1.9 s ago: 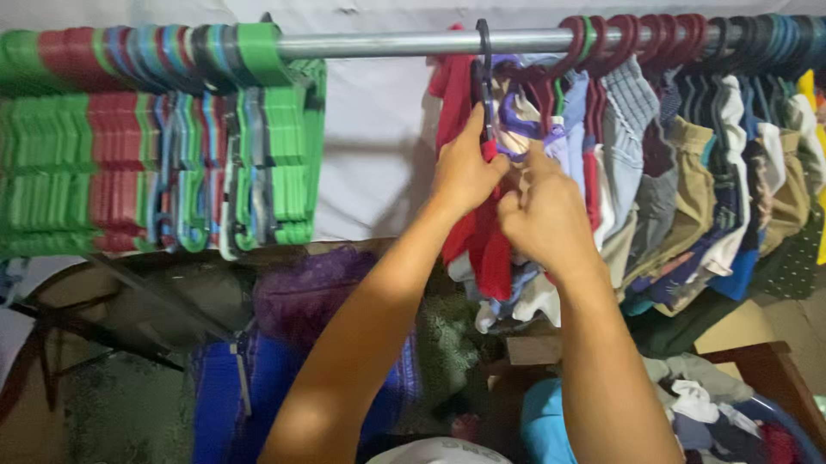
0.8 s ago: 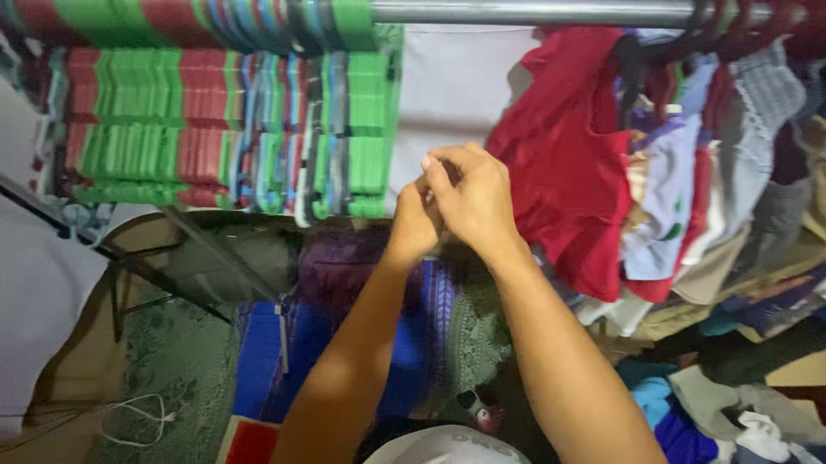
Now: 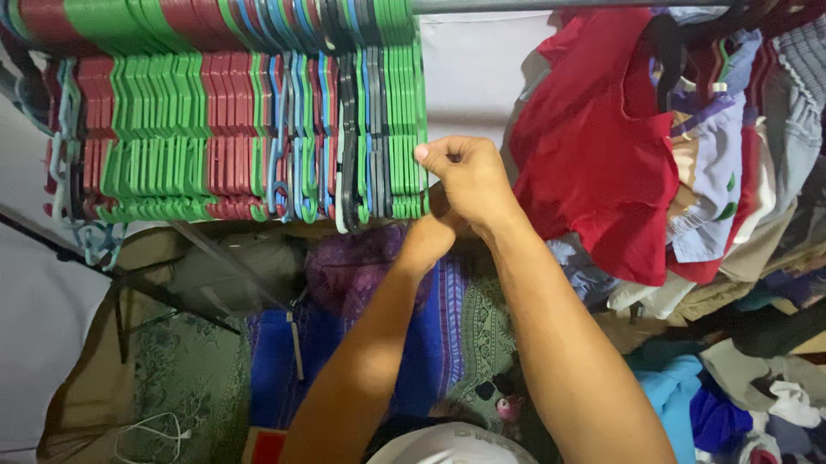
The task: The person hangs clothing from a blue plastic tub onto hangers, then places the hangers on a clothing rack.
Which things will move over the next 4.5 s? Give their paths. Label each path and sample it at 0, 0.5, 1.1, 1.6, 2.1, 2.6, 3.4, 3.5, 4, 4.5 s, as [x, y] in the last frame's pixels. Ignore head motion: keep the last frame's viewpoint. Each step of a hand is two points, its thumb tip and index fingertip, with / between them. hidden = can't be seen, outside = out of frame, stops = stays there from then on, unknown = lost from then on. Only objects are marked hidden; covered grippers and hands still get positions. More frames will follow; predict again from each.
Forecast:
green plastic hanger: [423, 116] [487, 119] [713, 298] outside [818, 463] outside outside outside outside outside
light khaki shorts: [755, 371] [755, 371] [755, 371] [755, 371] [755, 371] outside outside outside outside outside
left hand: [471, 201]/[467, 189] [459, 186]/[479, 189] [670, 338]/[677, 335] [693, 382]/[687, 358] [720, 408]/[709, 396] outside outside outside outside outside
right hand: [419, 150]/[420, 159] [496, 216]/[490, 219] [691, 375]/[708, 343] outside outside outside outside outside outside outside

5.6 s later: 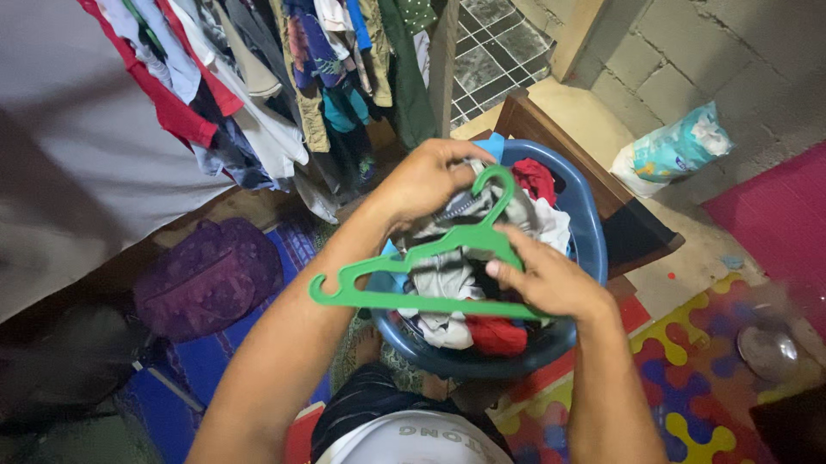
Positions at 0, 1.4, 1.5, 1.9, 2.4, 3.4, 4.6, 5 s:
green plastic hanger: [467, 255] [488, 277] [490, 264] [535, 220] [601, 184] [575, 188] [569, 186] [553, 228]
light khaki shorts: [458, 226] [452, 250] [451, 250] [488, 232] [508, 201] [501, 184] [487, 208] [472, 222]
left hand: [476, 178]/[493, 171] [500, 184]/[490, 196] [507, 182]/[496, 199] [487, 207]/[485, 162] [427, 193]/[432, 170] [425, 149]/[414, 146] [430, 180]/[443, 158] [449, 184]/[467, 140]
right hand: [493, 270]/[489, 232] [490, 285]/[501, 240] [488, 274]/[506, 234] [533, 212]/[555, 199] [607, 185]/[639, 178] [579, 191]/[613, 196] [571, 188]/[605, 200] [559, 227]/[569, 210]

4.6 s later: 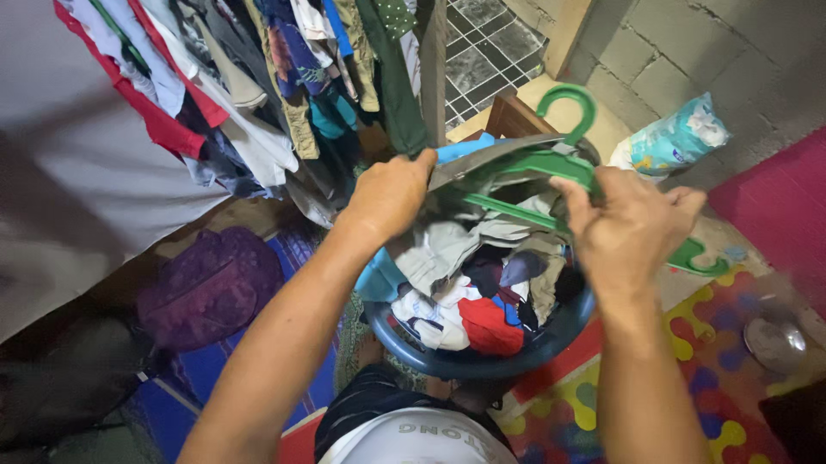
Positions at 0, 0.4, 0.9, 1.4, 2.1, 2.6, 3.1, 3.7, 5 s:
green plastic hanger: [552, 178] [542, 222] [529, 262] [533, 233] [530, 249] [501, 253] [490, 250] [506, 274] [503, 243]
light khaki shorts: [478, 206] [462, 221] [450, 233] [455, 223] [452, 244] [456, 242] [455, 238] [462, 250] [469, 268]
left hand: [416, 183]/[428, 159] [433, 185]/[447, 140] [437, 167]/[447, 155] [433, 175]/[433, 168] [425, 199]/[442, 177] [443, 210]/[467, 192] [464, 193]/[470, 198] [473, 200]/[487, 207] [473, 219]/[465, 171]
right hand: [554, 180]/[589, 190] [547, 220]/[557, 202] [536, 264]/[531, 250] [545, 234]/[556, 229] [537, 246]/[542, 233] [510, 254]/[518, 244] [494, 252]/[509, 242] [513, 280]/[512, 251] [509, 251]/[519, 232]

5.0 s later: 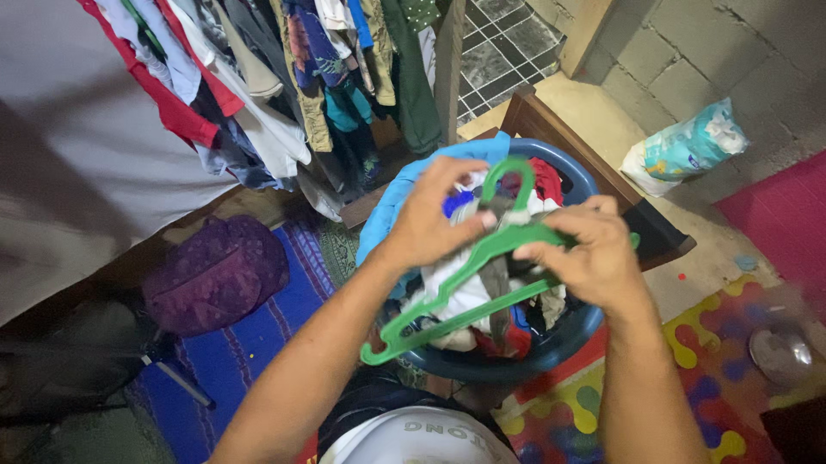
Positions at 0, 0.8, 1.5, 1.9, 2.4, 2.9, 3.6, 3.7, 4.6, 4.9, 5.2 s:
green plastic hanger: [514, 247] [594, 182] [594, 169] [618, 160] [582, 130] [378, 98] [91, 222] [41, 232] outside outside outside
light khaki shorts: [478, 271] [527, 201] [523, 197] [532, 196] [487, 206] [356, 211] [80, 283] [16, 295] outside outside outside
left hand: [485, 222]/[479, 174] [439, 181]/[436, 174] [431, 193]/[445, 175] [452, 226]/[459, 196] [501, 141]/[482, 113] [342, 131]/[319, 109] [126, 242]/[110, 224] [84, 254]/[68, 235] outside [12, 282]/outside outside
right hand: [519, 256]/[530, 238] [601, 183]/[626, 172] [598, 171]/[631, 167] [607, 161]/[642, 171] [582, 158]/[669, 118] [487, 159]/[484, 146] [349, 154]/[350, 150] [303, 158]/[307, 154] [139, 193]/[126, 178] [99, 162]/[95, 162] [109, 186]/[97, 151]

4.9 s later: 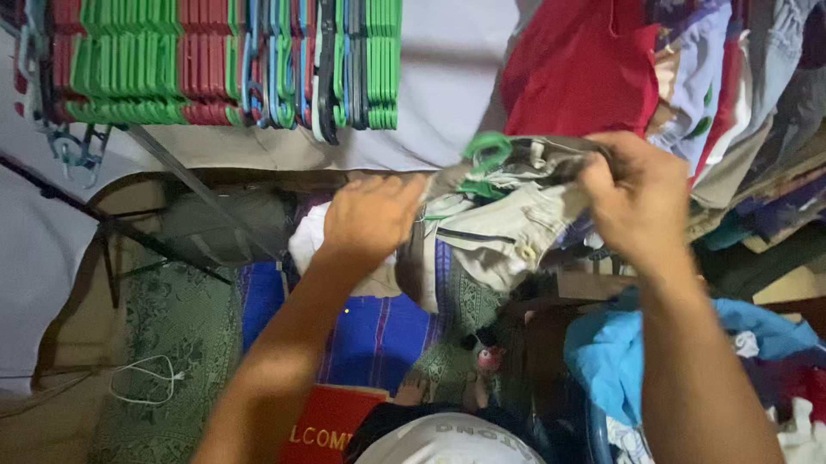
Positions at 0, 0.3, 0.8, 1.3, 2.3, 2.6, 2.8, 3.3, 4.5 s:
green plastic hanger: [480, 183] [487, 170] [551, 144] outside outside outside outside outside hidden
light khaki shorts: [471, 226] [485, 212] [543, 232] [517, 97] [594, 45] [548, 131] stops
green plastic hanger: hidden hidden hidden hidden [403, 23] [403, 23] [403, 23] [411, 38] outside
left hand: [420, 204]/[421, 177] [440, 178]/[421, 174] [494, 165]/[470, 122] [506, 98]/[484, 50] [614, 59]/[631, 49] [547, 76]/[578, 67] [474, 103]/[499, 101] [417, 144]/[434, 137] [690, 364]/[691, 370]
right hand: [580, 170]/[567, 163] [590, 202]/[591, 163] [587, 214]/[584, 200] [560, 84]/[566, 23] [642, 62]/[678, 42] [558, 112]/[585, 72] [488, 104]/[493, 88] [406, 69]/[409, 83] [701, 379]/[711, 341]

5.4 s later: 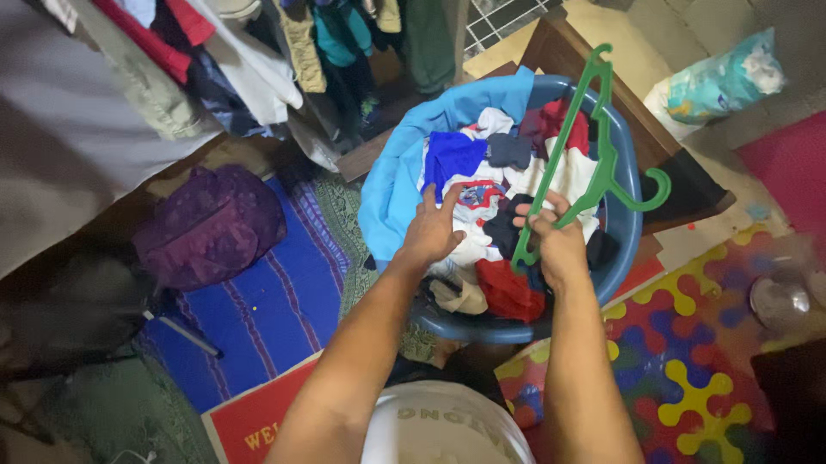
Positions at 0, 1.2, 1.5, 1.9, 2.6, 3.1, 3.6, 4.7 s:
green plastic hanger: [591, 168] [704, 203] [748, 228] [690, 192] [649, 187] [684, 196] [617, 200] [632, 199]
bunch of royal blue and dark gray clothes: [465, 157] [534, 136] [527, 162] [512, 125] [506, 168] [436, 131] [445, 181] [430, 163]
left hand: [464, 235]/[461, 189] [527, 141]/[516, 127] [521, 174]/[547, 144] [517, 128]/[523, 102] [527, 211]/[525, 191] [451, 149]/[445, 147] [475, 231]/[462, 198] [448, 156]/[433, 142]
right hand: [531, 222]/[538, 195] [621, 235]/[627, 221] [650, 253]/[649, 241] [621, 227]/[624, 210] [605, 217]/[590, 218] [634, 219]/[619, 223] [581, 225]/[571, 231] [593, 223]/[574, 225]

